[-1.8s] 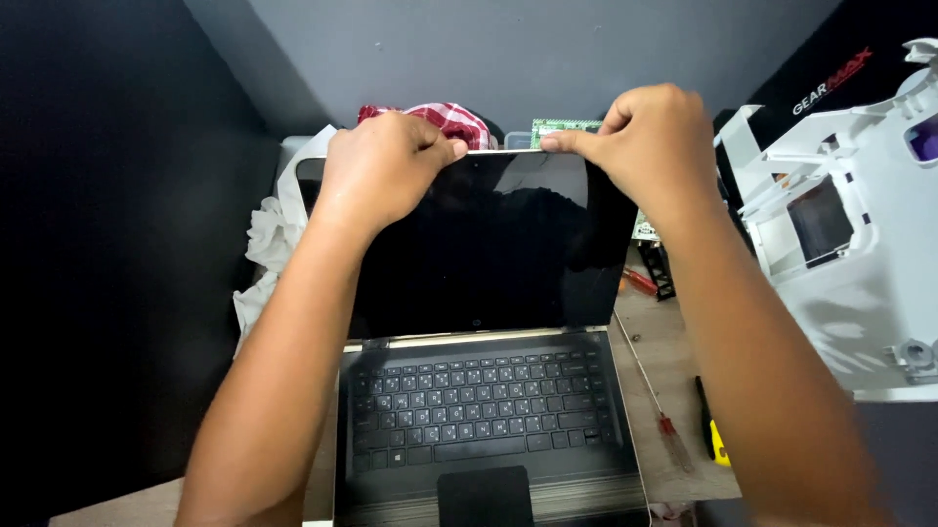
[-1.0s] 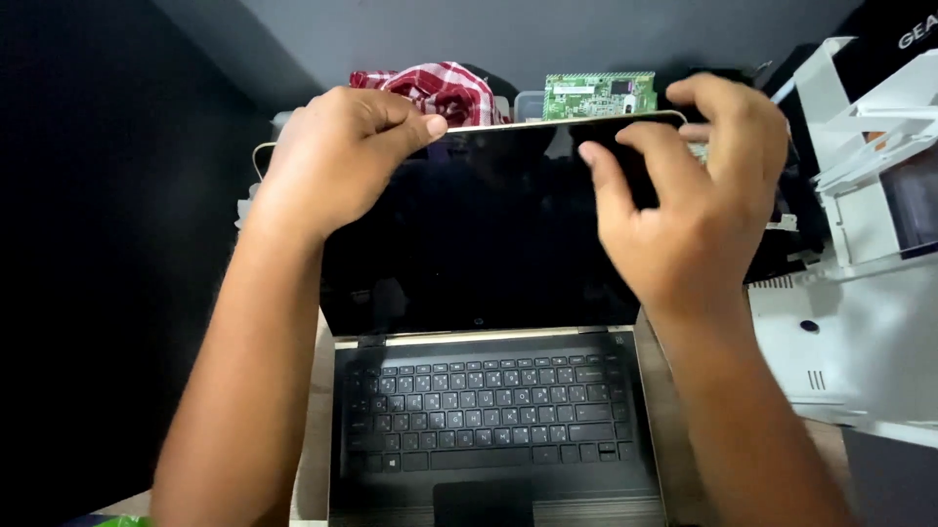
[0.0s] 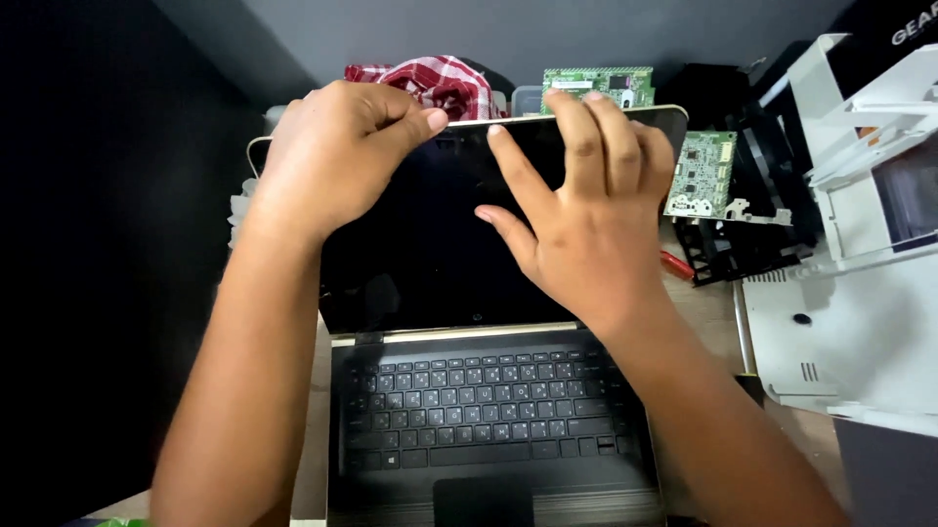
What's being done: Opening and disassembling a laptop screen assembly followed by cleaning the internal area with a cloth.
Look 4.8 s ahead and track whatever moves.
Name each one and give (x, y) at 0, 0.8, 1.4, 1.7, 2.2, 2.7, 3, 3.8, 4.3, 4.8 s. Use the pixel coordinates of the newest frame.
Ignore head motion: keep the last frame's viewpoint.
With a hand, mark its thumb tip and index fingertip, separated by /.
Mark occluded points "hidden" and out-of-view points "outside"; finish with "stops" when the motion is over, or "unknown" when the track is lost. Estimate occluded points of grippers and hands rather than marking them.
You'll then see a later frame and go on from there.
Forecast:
glossy black screen panel with white back: (469, 231) (469, 222) (472, 218) (473, 219) (473, 217) (473, 220) (482, 216) (495, 213) (490, 214) (489, 221)
gold laptop with black keyboard: (478, 334) (476, 330) (477, 330) (478, 332) (476, 331) (478, 330) (485, 325) (494, 323) (486, 324) (489, 332)
left hand: (440, 112)/(371, 152) (369, 343)/(299, 298) (371, 335)/(321, 318) (379, 326)/(328, 318) (299, 304)/(314, 341) (310, 302)/(333, 305) (313, 308)/(331, 296) (334, 322)/(344, 310) (324, 311)/(342, 314) (326, 319)/(338, 323)
right hand: (470, 197)/(499, 136) (602, 325)/(644, 281) (583, 321)/(644, 277) (593, 318)/(644, 281) (604, 307)/(656, 274) (312, 291)/(310, 306) (302, 288)/(309, 305) (307, 298)/(324, 286) (287, 273)/(303, 261) (278, 220)/(296, 215)

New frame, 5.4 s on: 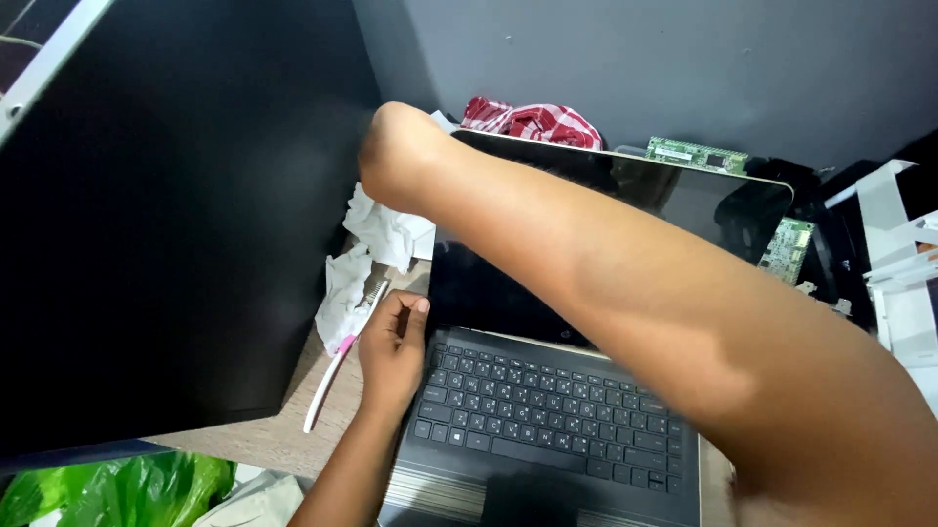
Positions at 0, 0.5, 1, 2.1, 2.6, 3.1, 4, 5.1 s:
left hand: (421, 303)/(428, 309) (418, 303)/(427, 312) (428, 218)/(441, 224) (424, 222)/(432, 235) (426, 223)/(435, 239) (427, 223)/(434, 237) (424, 223)/(430, 242) (428, 215)/(434, 222)
right hand: (424, 160)/(420, 187) (422, 155)/(412, 183) (423, 154)/(417, 176) (407, 170)/(404, 178) (441, 128)/(471, 134) (553, 135)/(575, 155) (542, 134)/(583, 150) (687, 372)/(720, 346)

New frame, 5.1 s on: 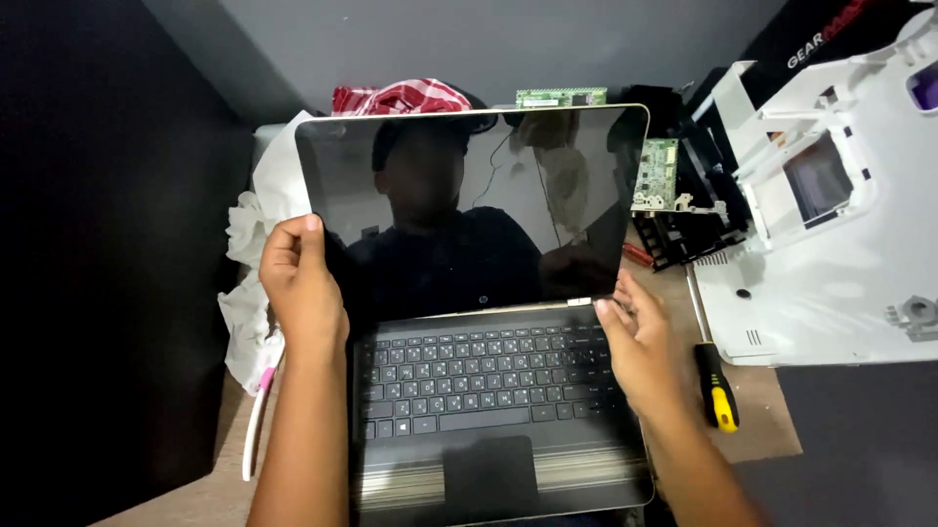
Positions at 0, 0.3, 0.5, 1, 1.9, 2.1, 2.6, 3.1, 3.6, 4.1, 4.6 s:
left hand: (311, 220)/(320, 225) (310, 225)/(319, 231) (311, 223)/(320, 231) (308, 225)/(317, 237) (310, 225)/(319, 234) (310, 229)/(319, 238) (313, 229)/(321, 238) (315, 227)/(323, 233) (314, 222)/(325, 228) (312, 216)/(327, 230) (565, 151)/(533, 152)
right hand: (601, 309)/(627, 277) (596, 311)/(630, 280) (606, 293)/(623, 275) (630, 241)/(623, 241) (639, 217)/(629, 238) (640, 197)/(632, 218) (662, 207)/(643, 225) (654, 182)/(642, 222) (655, 188)/(650, 227) (662, 173)/(641, 185) (661, 164)/(645, 187)

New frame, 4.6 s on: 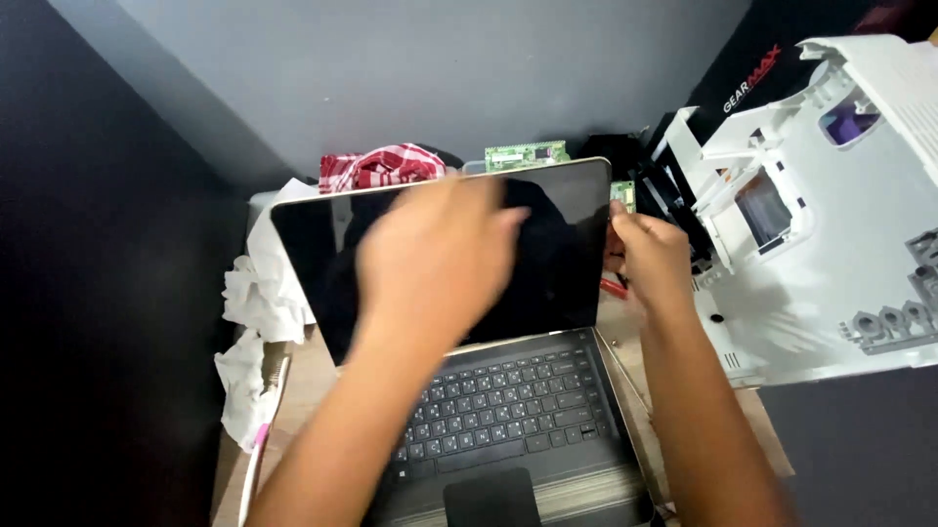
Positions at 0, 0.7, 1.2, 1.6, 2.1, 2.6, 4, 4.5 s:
glossy black screen panel with white back: (454, 263) (448, 267) (460, 267) (461, 269) (457, 274) (472, 293) (491, 435) (495, 439)
gold laptop with black keyboard: (469, 346) (466, 343) (486, 336) (486, 341) (477, 342) (439, 360) stops
left hand: (506, 208)/(476, 211) (588, 181)/(601, 174) (595, 135)/(591, 140) (561, 138)/(551, 159) (555, 165)/(547, 172) (393, 292)/(384, 278) outside outside/(410, 484)
right hand: (610, 201)/(599, 223) (618, 209)/(609, 233) (613, 170)/(607, 201) (607, 159)/(606, 211) (592, 160)/(585, 172) (624, 221)/(619, 222) (636, 432)/(634, 394) (626, 445)/(630, 404)

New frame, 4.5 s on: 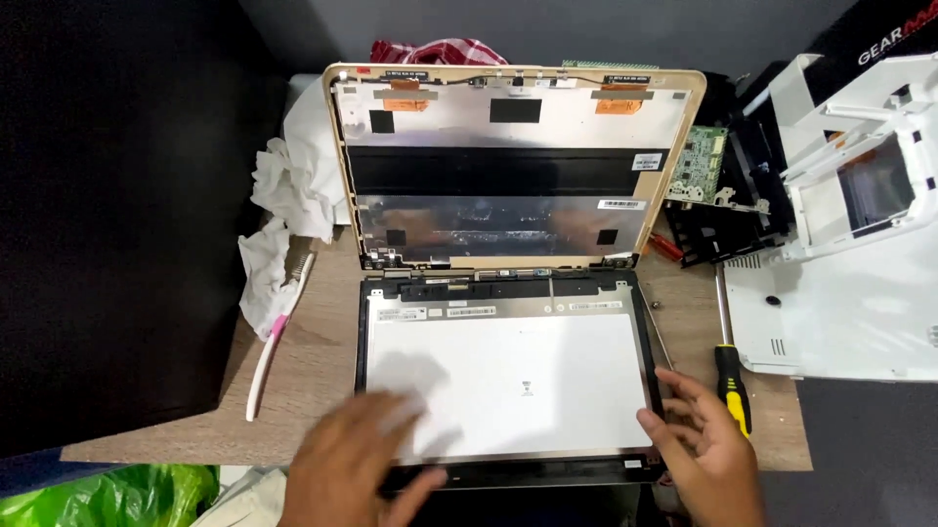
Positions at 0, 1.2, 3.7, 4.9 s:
glossy black screen panel with white back: (506, 381) (504, 379) (485, 352) (485, 352)
small orange pry tool: hidden hidden (606, 235) (640, 233)
left hand: (444, 476)/(421, 406) (413, 485)/(381, 364) (403, 363)/(363, 291) (435, 235)/(427, 228)
right hand: (646, 412)/(656, 373) (600, 438)/(642, 385) (560, 245)/(566, 235) unknown

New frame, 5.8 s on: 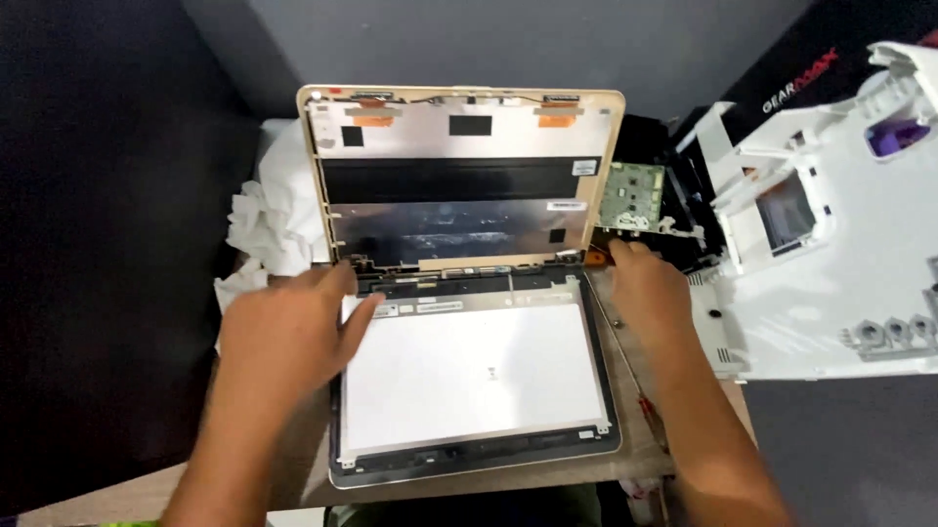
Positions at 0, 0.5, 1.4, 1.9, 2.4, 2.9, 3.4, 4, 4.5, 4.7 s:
white tissue sheet: (289, 168) (289, 168) (293, 168) (269, 188) (225, 297) (477, 412) (575, 322) (553, 355) (509, 316) (461, 339)
left hand: (369, 308)/(346, 298) (295, 357)/(261, 334) (315, 220)/(313, 208) (223, 180)/(229, 188) (236, 314)/(242, 325) (468, 459)/(464, 439) (363, 305)/(355, 281) (377, 314)/(377, 299) stops
right hand: (619, 267)/(611, 247) (633, 270)/(636, 276) (588, 308)/(590, 303) (530, 359)/(530, 348) (447, 316)/(398, 372) (488, 367)/(458, 377) (561, 376)/(539, 334) (476, 419)/(494, 332) (422, 385)/(445, 300) (404, 432)/(417, 333)

